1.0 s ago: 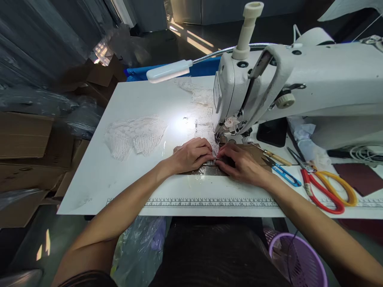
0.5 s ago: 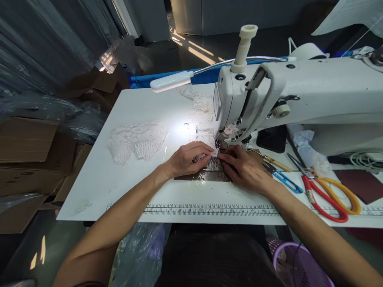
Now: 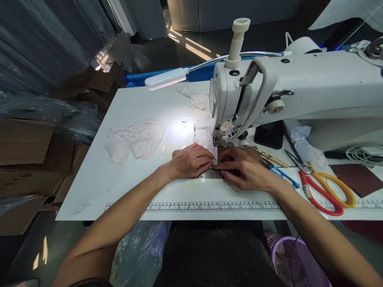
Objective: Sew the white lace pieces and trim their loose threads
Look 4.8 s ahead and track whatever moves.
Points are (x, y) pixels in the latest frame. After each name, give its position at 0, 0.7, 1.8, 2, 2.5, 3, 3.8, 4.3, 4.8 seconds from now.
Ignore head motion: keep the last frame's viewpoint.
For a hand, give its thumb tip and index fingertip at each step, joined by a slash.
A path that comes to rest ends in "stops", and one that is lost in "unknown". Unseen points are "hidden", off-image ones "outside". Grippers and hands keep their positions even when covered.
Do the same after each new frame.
white lace piece: (205, 143) (205, 142) (202, 137) (202, 135) (201, 131) (200, 129) (205, 126) (200, 129) (200, 129)
white lace piece: (136, 140) (136, 140) (136, 140) (136, 140) (136, 140) (136, 140) (136, 140) (133, 143) (165, 156)
left hand: (212, 164)/(213, 164) (211, 167)/(211, 168) (211, 169)/(212, 157) (211, 168)/(213, 155) (213, 165)/(214, 148) (213, 164)/(213, 145) (209, 133)/(209, 115) (153, 142)/(149, 141) (168, 162)/(166, 167)
right hand: (224, 170)/(213, 167) (224, 161)/(215, 154) (224, 157)/(214, 150) (224, 157)/(214, 149) (224, 158)/(215, 149) (230, 144)/(226, 148) unknown

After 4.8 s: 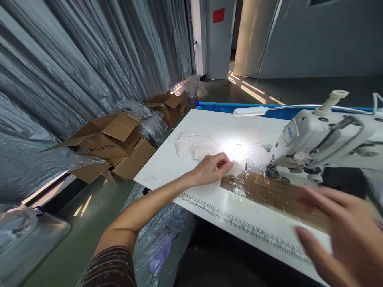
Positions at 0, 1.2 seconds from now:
white lace piece: (224, 162) (281, 192)
left hand: (233, 165)/(227, 170) (263, 201)/(263, 189)

